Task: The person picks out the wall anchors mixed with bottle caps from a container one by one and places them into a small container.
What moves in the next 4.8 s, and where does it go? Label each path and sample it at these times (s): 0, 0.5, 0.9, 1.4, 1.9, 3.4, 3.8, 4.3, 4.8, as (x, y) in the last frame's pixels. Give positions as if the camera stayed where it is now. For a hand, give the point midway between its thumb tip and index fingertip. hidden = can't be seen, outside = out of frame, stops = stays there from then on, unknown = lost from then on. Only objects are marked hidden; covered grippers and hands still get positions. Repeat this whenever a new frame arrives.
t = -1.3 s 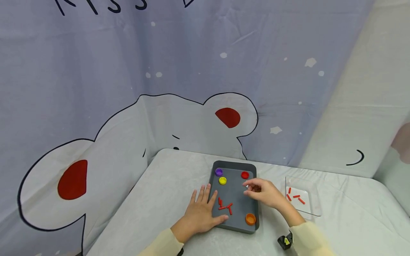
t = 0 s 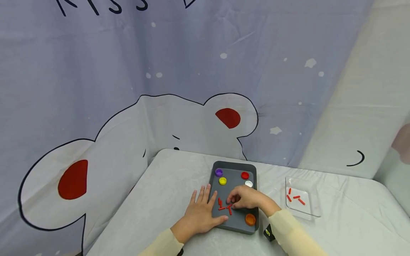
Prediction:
red wall anchor: (229, 206) (229, 206) (228, 206) (229, 206) (229, 205) (255, 190) (274, 190) (297, 191) (299, 194)
right hand: (229, 204) (229, 204) (229, 204) (226, 203) (227, 204) (252, 191) (271, 190) (293, 190) (298, 188)

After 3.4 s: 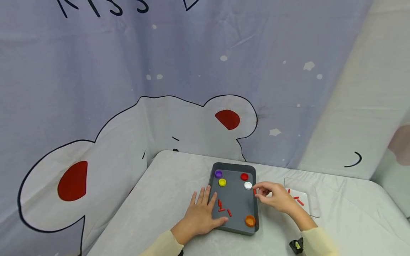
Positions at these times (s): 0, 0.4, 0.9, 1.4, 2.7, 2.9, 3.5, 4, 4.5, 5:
red wall anchor: (255, 191) (274, 191) (296, 191) (298, 195) stops
right hand: (252, 192) (271, 191) (292, 191) (297, 189) (241, 197) (237, 198) (229, 207) (227, 213) stops

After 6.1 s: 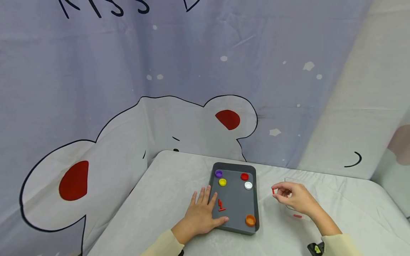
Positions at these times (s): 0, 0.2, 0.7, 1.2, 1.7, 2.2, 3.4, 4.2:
red wall anchor: (273, 191) (283, 191) (301, 192) (302, 209) stops
right hand: (270, 192) (280, 191) (297, 192) (301, 191) (274, 190) (243, 194) (223, 205) (222, 203)

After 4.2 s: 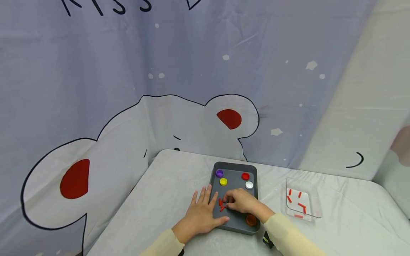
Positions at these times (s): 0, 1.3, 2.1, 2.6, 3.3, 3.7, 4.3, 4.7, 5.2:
red wall anchor: (222, 209) (223, 206) (225, 206) (225, 204) (259, 191) (289, 188) (306, 186) (293, 198) (293, 198)
right hand: (223, 202) (222, 207) (222, 206) (224, 205) (256, 192) (285, 188) (302, 185) (297, 184) (268, 184)

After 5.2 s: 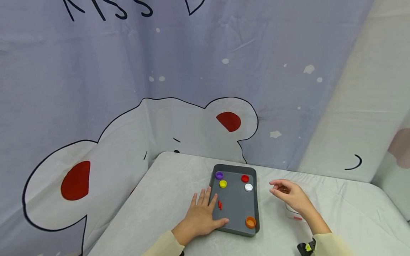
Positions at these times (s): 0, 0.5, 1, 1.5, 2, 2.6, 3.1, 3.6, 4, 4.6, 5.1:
red wall anchor: (221, 206) (221, 206) (221, 206) (221, 206) (221, 206) (221, 206) (222, 205) (226, 201) (246, 194) (271, 191) (290, 192)
right hand: (267, 186) (245, 190) (230, 195) (221, 199) (218, 204) (218, 205) (219, 204) (225, 201) (244, 195) (269, 193) (287, 192)

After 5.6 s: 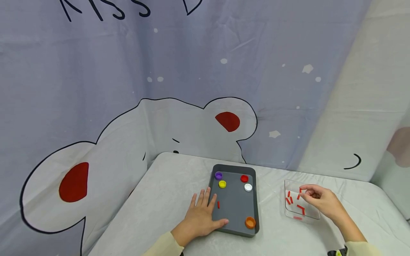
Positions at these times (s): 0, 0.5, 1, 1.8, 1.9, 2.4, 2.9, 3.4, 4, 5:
red wall anchor: (300, 191) (297, 202) stops
right hand: (296, 190) (292, 187) (258, 190) (237, 194) (233, 195) (223, 200) (217, 203) (216, 205) (215, 206) (220, 205)

